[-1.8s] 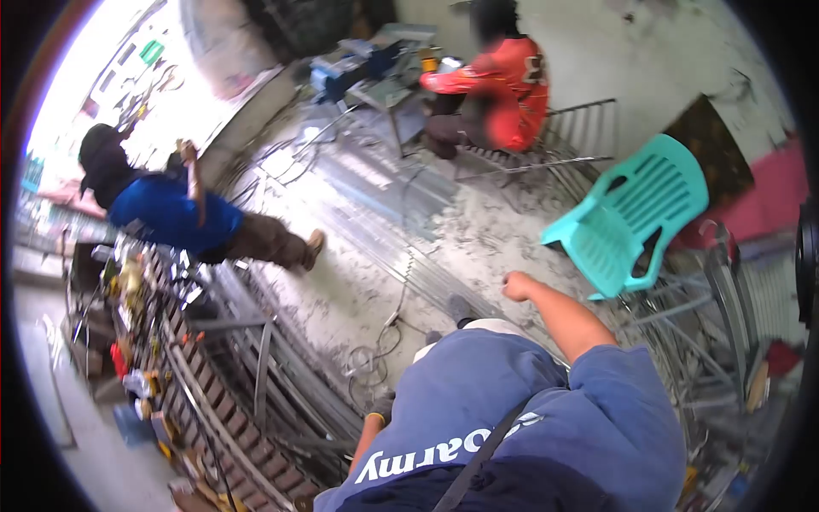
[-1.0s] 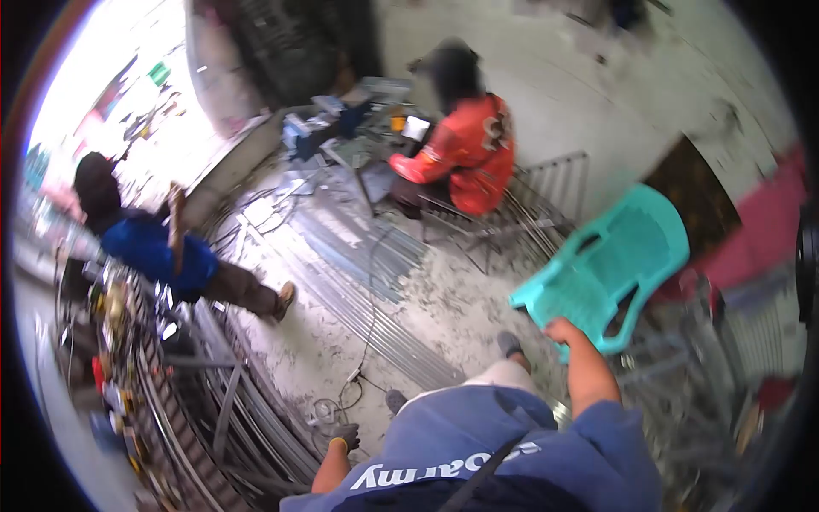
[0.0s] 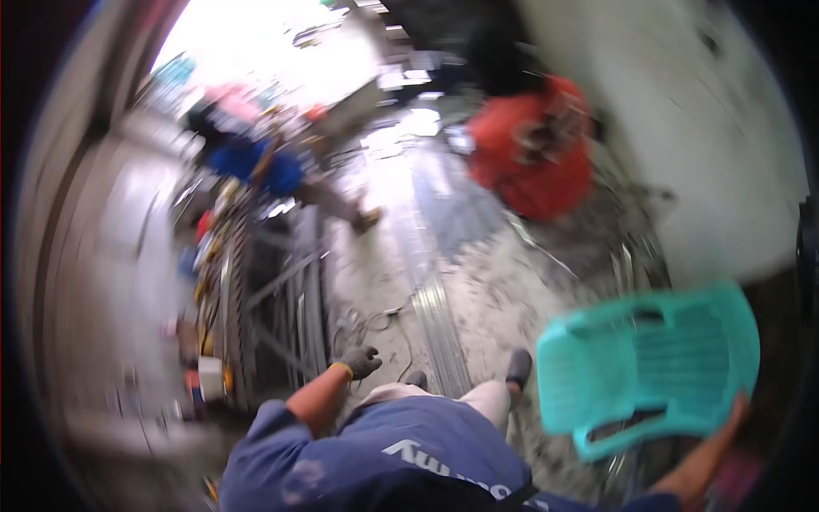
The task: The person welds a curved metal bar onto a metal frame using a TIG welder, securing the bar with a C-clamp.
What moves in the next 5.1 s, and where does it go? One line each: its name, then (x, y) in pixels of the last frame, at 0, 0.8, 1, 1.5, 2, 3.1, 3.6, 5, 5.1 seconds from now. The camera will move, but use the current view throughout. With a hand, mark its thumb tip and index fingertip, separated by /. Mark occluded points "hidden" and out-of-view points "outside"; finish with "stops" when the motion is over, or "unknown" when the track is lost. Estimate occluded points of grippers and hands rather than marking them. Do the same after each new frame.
turquoise plastic chair: (640, 369) (632, 370) (627, 378) (587, 395) (466, 402) (269, 296) (291, 251) (324, 247) (325, 247)
left hand: (378, 360)/(372, 352) (347, 405)/(341, 403) (349, 404)/(347, 401) (330, 410)/(331, 407) (317, 425)/(320, 427) (326, 449)/(332, 449) (322, 427)/(324, 425) (309, 359)/(314, 367) (304, 359)/(310, 368)
right hand: (739, 362)/(741, 367) (733, 393)/(737, 391) (723, 415)/(730, 415) (636, 466)/(660, 461) (408, 448)/(417, 439) (204, 262)/(207, 258) (258, 209)/(262, 204) (321, 203)/(330, 203) (324, 203)/(333, 204)

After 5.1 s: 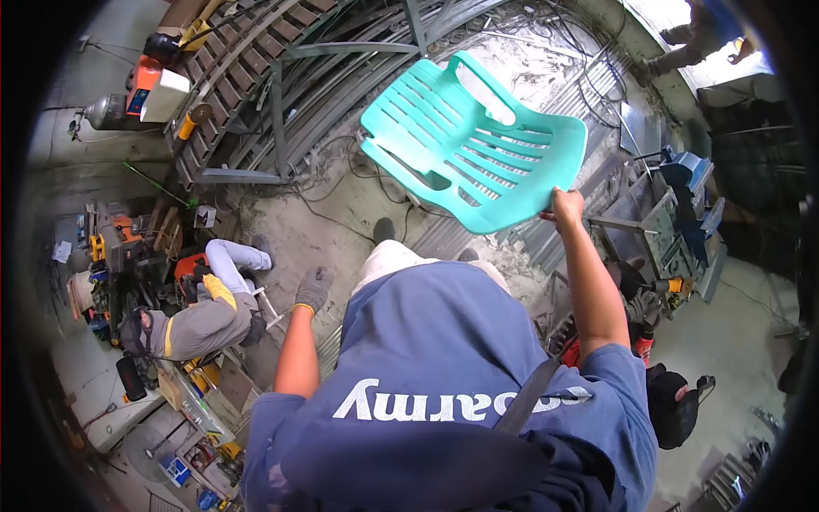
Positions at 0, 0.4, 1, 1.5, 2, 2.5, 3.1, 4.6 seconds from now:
turquoise plastic chair: (473, 147) (466, 145) (458, 136) (464, 141) (471, 145) (483, 148) (413, 70) (413, 70)
left hand: (330, 274)/(324, 273) (248, 205)/(243, 203) (202, 141)/(215, 142) (197, 148)/(202, 144) (195, 165)/(201, 163) (198, 164)/(204, 157) (224, 126)/(224, 130) (293, 5)/(289, 4)
right hand: (556, 185)/(556, 193) (559, 194)/(565, 202) (498, 207)/(526, 201) (497, 220)/(538, 219) (502, 230)/(540, 231) (510, 234)/(537, 228) outside outside

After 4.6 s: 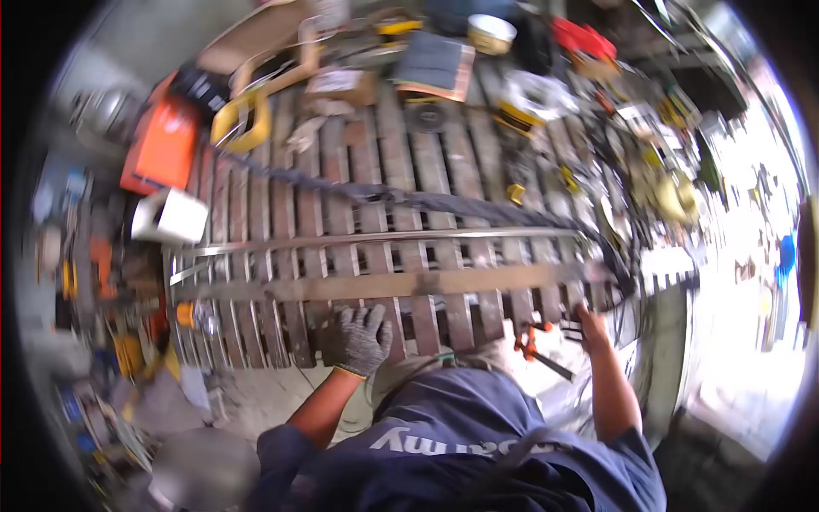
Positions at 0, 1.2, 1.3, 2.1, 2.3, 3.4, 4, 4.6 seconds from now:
steel tube with bent end: (374, 237) (374, 237) (374, 237) (398, 220) (376, 222) (352, 228) (274, 170) (326, 313)
left hand: (387, 322)/(383, 310) (393, 365)/(390, 355) (405, 360)/(400, 349) (381, 238)/(387, 215) (373, 241)/(379, 210) (322, 236)/(322, 222) (188, 319)/(169, 297) (325, 353)/(320, 340)
right hand: (577, 304)/(574, 310) (579, 332)/(578, 340) (599, 335)/(601, 336) (575, 279)/(580, 264) (546, 253)/(538, 234) (535, 246)/(533, 233) (704, 302)/(722, 265) (548, 497)/(572, 505)

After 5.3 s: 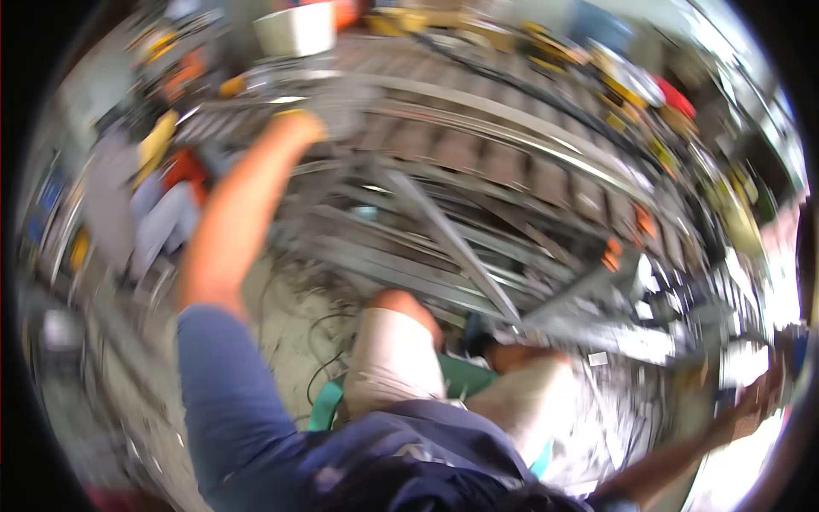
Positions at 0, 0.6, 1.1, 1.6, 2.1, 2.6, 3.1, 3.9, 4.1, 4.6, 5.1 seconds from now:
steel tube with bent end: (429, 115) (466, 126) (498, 134) (470, 140) stops
left hand: (352, 115)/(363, 108) (302, 105)/(321, 86) (377, 118)/(393, 99) (538, 189)/(537, 151) (608, 197)/(628, 144) (245, 173)/(233, 174) (497, 239)/(495, 191) (648, 235)/(634, 226) (647, 236)/(638, 225) (650, 238)/(634, 230) (643, 248)/(646, 232)
right hand: (766, 371)/(777, 360) (734, 341)/(756, 331) (730, 254)/(731, 249) (665, 168)/(668, 172) (659, 168)/(677, 188) (662, 178)/(668, 180) (653, 175)/(667, 188) (640, 179)/(653, 182) (660, 202)/(655, 185) (642, 189)/(649, 187) (675, 191)/(675, 173)

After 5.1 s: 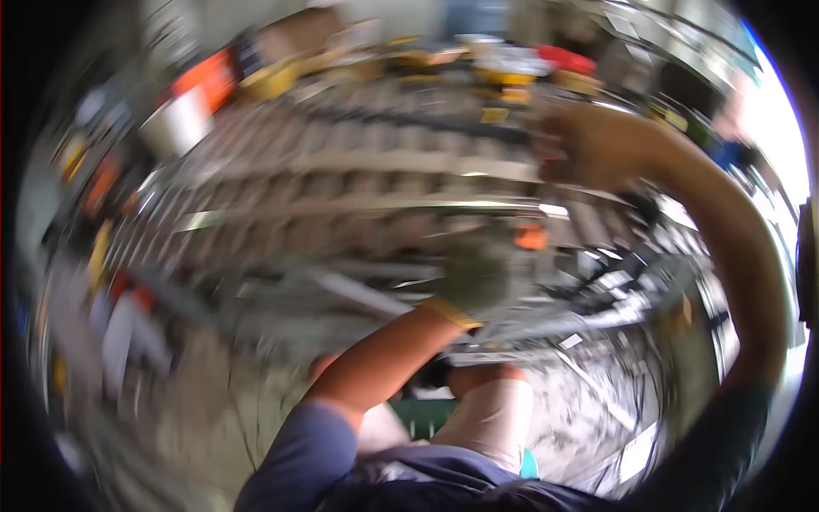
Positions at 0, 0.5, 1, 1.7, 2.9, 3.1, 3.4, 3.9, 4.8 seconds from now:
orange bar clamp: (531, 230) (525, 218) (504, 231) (461, 234) (447, 238) (447, 237) (447, 236) stops
left hand: (533, 256)/(531, 238) (516, 248)/(505, 231) (521, 239)/(501, 238) (481, 247)/(461, 239) (464, 247)/(448, 246) (464, 247)/(452, 242) (458, 246)/(449, 239) (468, 244)/(449, 243) (464, 239)/(448, 235)
right hand: (551, 179)/(549, 154) (556, 161)/(537, 151) (546, 174)/(521, 164) (505, 174)/(485, 163) (471, 180)/(482, 159) (459, 170)/(477, 157) (467, 170)/(479, 151) (461, 165)/(478, 152) (469, 172)/(478, 164)

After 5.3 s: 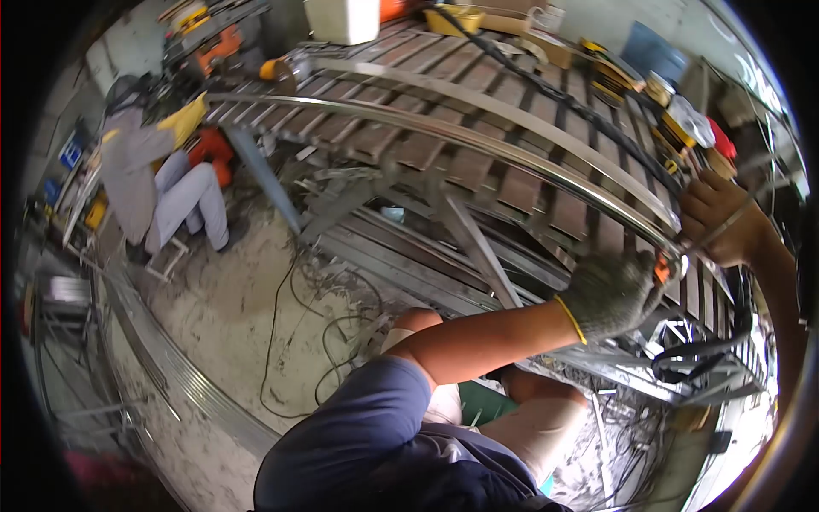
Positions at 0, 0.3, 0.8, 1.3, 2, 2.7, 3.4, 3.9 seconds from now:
steel tube with bent end: (454, 133) (454, 133) (454, 133) (467, 154) (468, 150) (482, 130) (478, 137) (489, 135)
black TIG welding torch: hidden hidden (752, 304) (740, 311) (742, 361) (732, 383) (717, 358) (703, 348)
left hand: (662, 283)/(645, 267) (653, 280)/(633, 269) (665, 287)/(654, 261) (624, 206)/(632, 174) (633, 231)/(645, 211) (659, 230)/(662, 201) (632, 233)/(638, 211) (632, 234)/(646, 213)
right hand: (693, 243)/(693, 221) (687, 228)/(697, 221) (712, 189)/(721, 215) (736, 295)/(743, 302) (735, 396)/(760, 385) (708, 425)/(739, 419) (698, 401)/(730, 391) (684, 389)/(716, 384)

